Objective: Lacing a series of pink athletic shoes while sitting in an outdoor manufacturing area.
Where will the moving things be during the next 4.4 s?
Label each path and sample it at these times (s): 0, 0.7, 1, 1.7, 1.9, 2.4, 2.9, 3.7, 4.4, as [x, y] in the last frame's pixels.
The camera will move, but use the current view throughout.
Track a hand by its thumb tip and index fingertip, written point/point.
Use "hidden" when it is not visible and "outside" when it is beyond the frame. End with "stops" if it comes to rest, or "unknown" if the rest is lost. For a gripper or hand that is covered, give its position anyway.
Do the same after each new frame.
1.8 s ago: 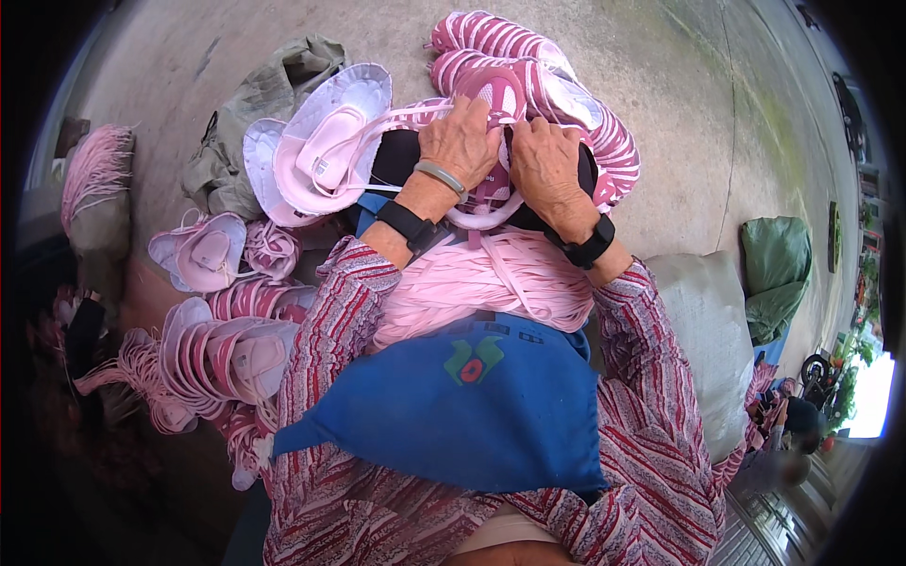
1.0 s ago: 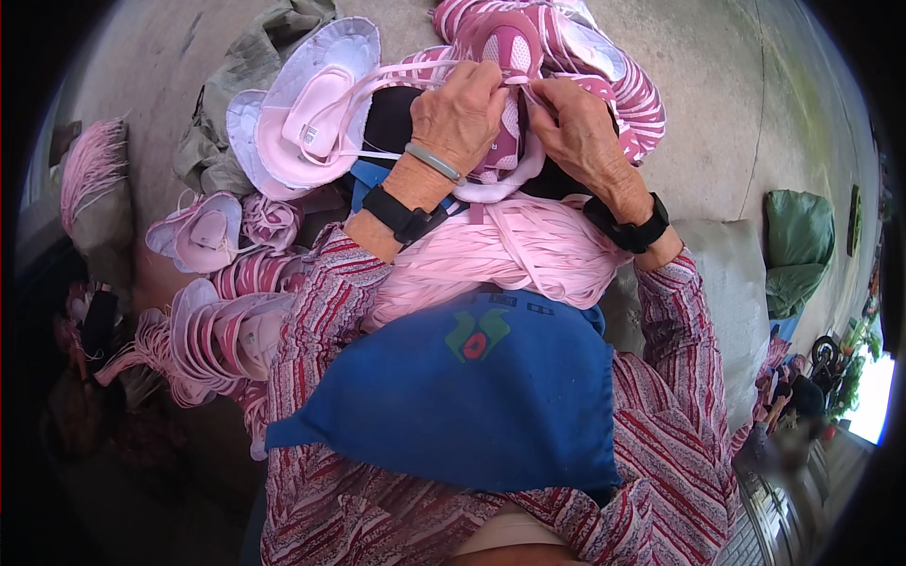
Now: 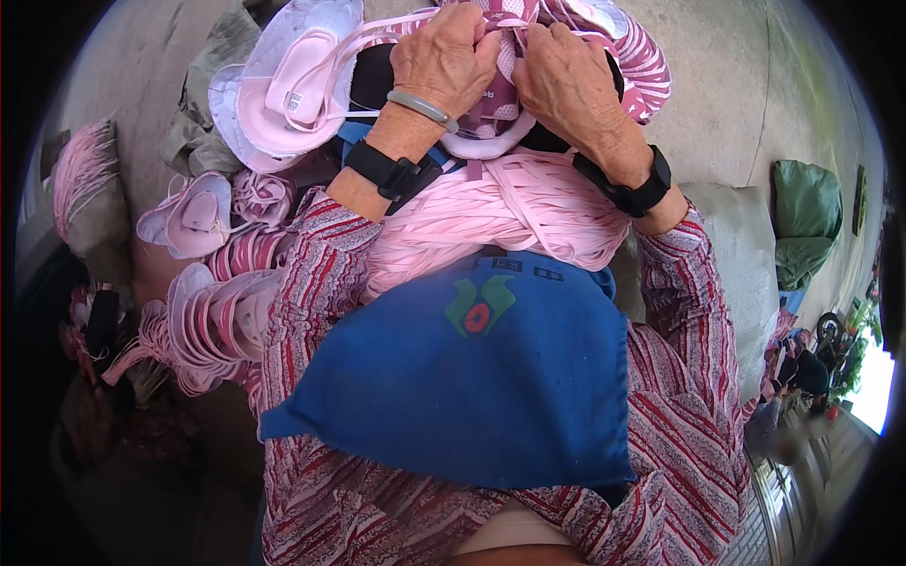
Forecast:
pink shoelace: [510, 24] [505, 30] [506, 25] [474, 26] [479, 22] [475, 21] [472, 18] [457, 16] [476, 78]
dark pink Reebok shoe upper: [498, 64] [502, 66] [499, 67] [488, 45] [482, 56] [481, 52] [479, 51] [489, 36] [483, 49]
left hand: [502, 29]/[481, 30] [500, 42]/[488, 41] [492, 32]/[481, 26] [474, 41]/[465, 16] [459, 31]/[454, 8] [451, 22]/[457, 8] [453, 20]/[457, 8] [445, 31]/[429, 21] [495, 34]/[500, 52]
right hand: [525, 57]/[533, 44] [530, 60]/[516, 37] [528, 52]/[519, 26] [473, 101]/[475, 93] [487, 64]/[497, 47] [489, 40]/[504, 35] [478, 33]/[496, 36] [481, 48]/[495, 66] [505, 115]/[515, 119]

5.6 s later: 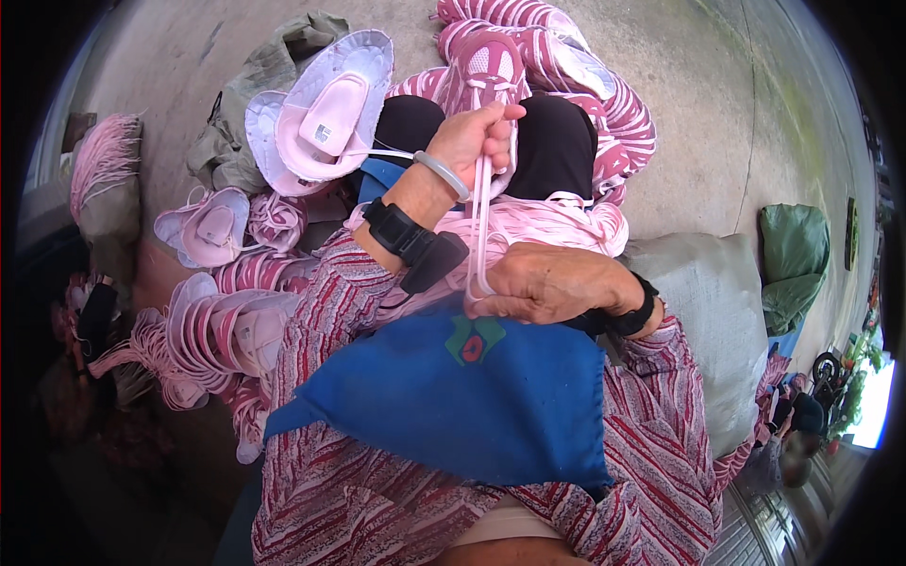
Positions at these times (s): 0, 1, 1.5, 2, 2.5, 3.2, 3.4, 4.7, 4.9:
pink shoelace: [481, 212] [443, 131] [473, 144] [477, 96] [462, 97] [469, 102] [474, 102] [470, 97] [470, 96]
dark pink Reebok shoe upper: [486, 102] [482, 113] [479, 120] stops
left hand: [495, 94]/[530, 119] [426, 181]/[433, 187] [489, 193]/[483, 205] [185, 200]/[199, 215] [92, 340]/[93, 340] [430, 120]/[439, 99] [431, 95]/[448, 70] [441, 119]/[436, 119] [442, 118]/[436, 124]
right hand: [483, 313]/[476, 304] [510, 116]/[514, 110] [491, 138]/[469, 148] [603, 117]/[595, 126] [635, 95]/[634, 100] [526, 182]/[519, 147] [532, 174]/[527, 146] [551, 176]/[552, 169] [580, 156]/[582, 154]

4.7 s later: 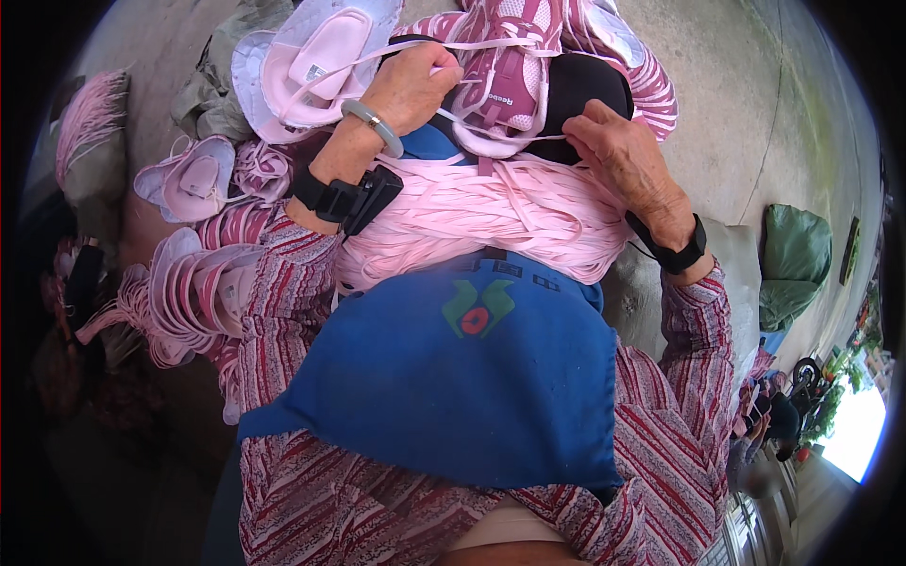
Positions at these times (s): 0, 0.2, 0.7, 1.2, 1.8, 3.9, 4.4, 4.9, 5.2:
pink shoelace: [495, 44] [495, 43] [502, 36] [505, 36] [519, 45] [510, 36] [519, 40] [528, 49] [526, 43]
dark pink Reebok shoe upper: [507, 74] [507, 74] [507, 74] [507, 74] [507, 74] [509, 80] [523, 85] stops
left hand: [458, 65]/[452, 64] [460, 63]/[451, 69] [472, 35]/[463, 36] [472, 26]/[469, 35] [477, 27]/[469, 24] [483, 38]/[498, 30] [527, 75]/[528, 64] [521, 59]/[516, 45] [533, 63]/[525, 48]
right hand: [577, 142]/[580, 134] [611, 125]/[614, 123] [585, 125]/[588, 122] [578, 128]/[580, 124] [563, 63]/[564, 63] [542, 59]/[548, 61] [534, 49]/[546, 56] [531, 69]/[549, 65] [541, 70]/[542, 61]

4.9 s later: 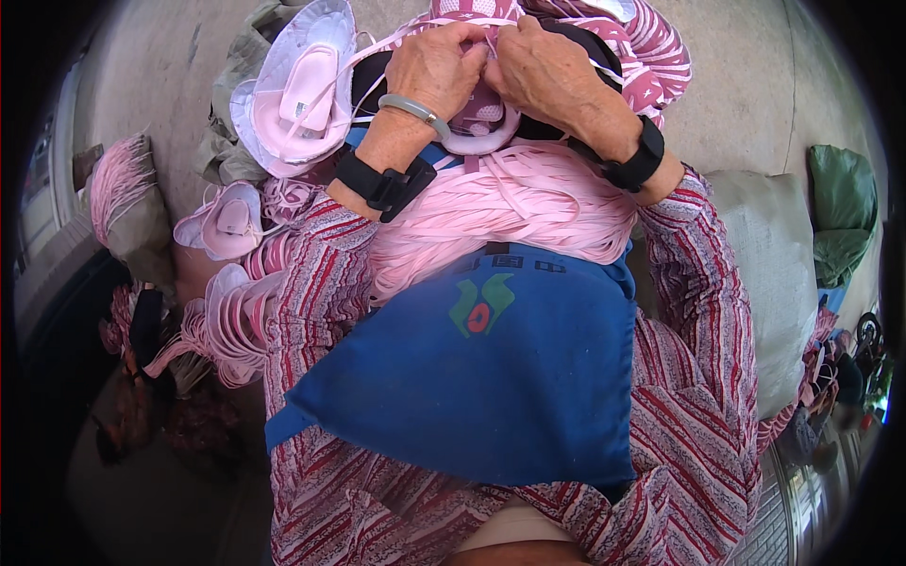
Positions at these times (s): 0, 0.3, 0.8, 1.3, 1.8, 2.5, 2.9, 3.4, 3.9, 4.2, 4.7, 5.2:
pink shoelace: [490, 34] [488, 29] [448, 40] [611, 133] [473, 88] [502, 132] [496, 88] [513, 76] [499, 73] [479, 65] [482, 104] [458, 79]
dark pink Reebok shoe upper: [481, 71] [487, 69] [449, 43] [449, 43] [449, 43] [449, 43] [449, 43] [474, 51] [459, 51] [459, 51] [459, 51] [446, 40]
left hand: [485, 46]/[479, 33] [499, 47]/[488, 34] [497, 154]/[494, 161] [499, 21]/[545, 38] [483, 147]/[496, 180] [536, 225]/[530, 252] [434, 54]/[440, 59] [458, 34]/[453, 39] [458, 66]/[443, 64] [415, 65]/[408, 61] [483, 58]/[475, 63] [459, 101]/[453, 84]
right hand: [498, 54]/[517, 44] [511, 51]/[511, 42] [488, 113]/[458, 77] unknown

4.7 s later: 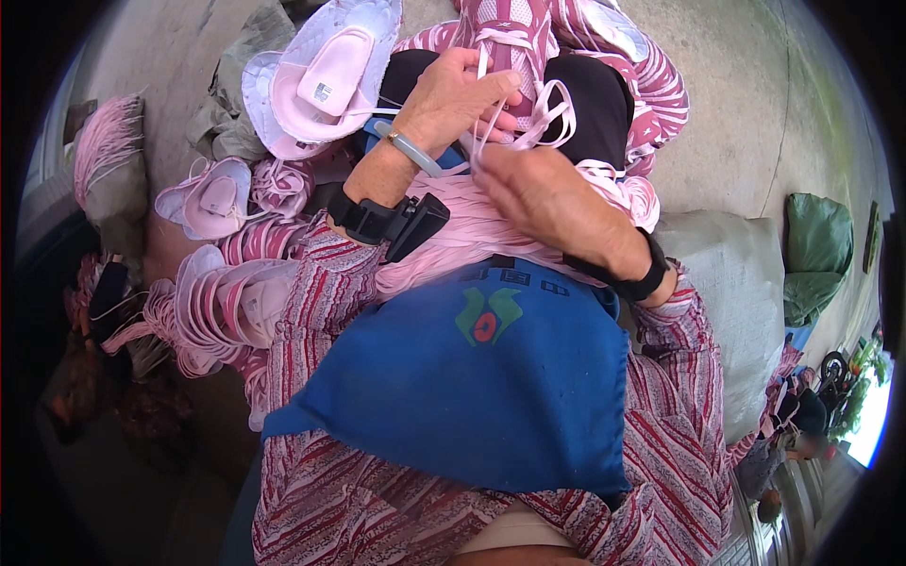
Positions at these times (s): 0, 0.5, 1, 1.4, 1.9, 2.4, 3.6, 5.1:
pink shoelace: [510, 120] [489, 91] [481, 107] [469, 113] [496, 109] [494, 81] [497, 84] [510, 84]
dark pink Reebok shoe upper: [505, 59] [487, 50] [484, 64] [484, 69] [487, 68] [492, 64] [481, 73] [496, 64]
left hand: [520, 76]/[503, 78] [487, 112]/[483, 95] [471, 160]/[447, 164] [462, 180]/[431, 182] [529, 212]/[526, 190] [473, 59]/[474, 43] [467, 40]/[461, 35] [486, 57]/[464, 42]
right hand: [484, 178]/[494, 174] [518, 65]/[513, 46] [533, 93]/[515, 64] [527, 116]/[498, 72] [502, 134]/[503, 102] [528, 103]/[504, 53] [510, 64]/[517, 51] [550, 98]/[554, 92]

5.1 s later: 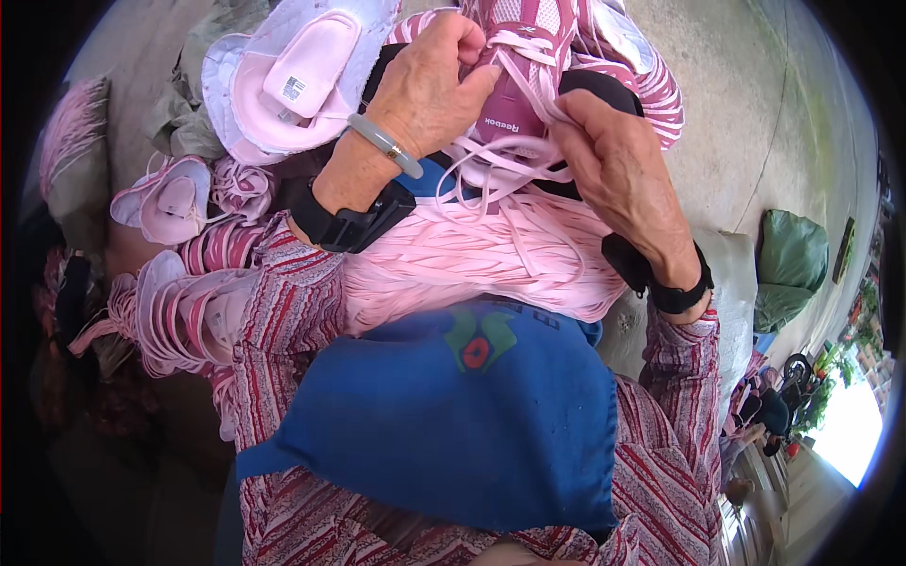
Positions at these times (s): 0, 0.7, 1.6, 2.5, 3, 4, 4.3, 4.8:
pink shoelace: [527, 99] [527, 130] [470, 157] [510, 64] [501, 55] stops
left hand: [500, 63]/[476, 41] [489, 126]/[484, 145] [507, 108]/[498, 107] [166, 134]/[171, 150] [61, 279]/[63, 276] [457, 57]/[456, 46] [454, 50]/[452, 54] [471, 49]/[467, 46]
right hand: [572, 124]/[577, 117] [557, 137]/[576, 142] [443, 277]/[448, 262] [658, 108]/[648, 127] [660, 87]/[661, 90] [615, 162]/[613, 151] [587, 156]/[586, 143] [585, 137]/[587, 128]

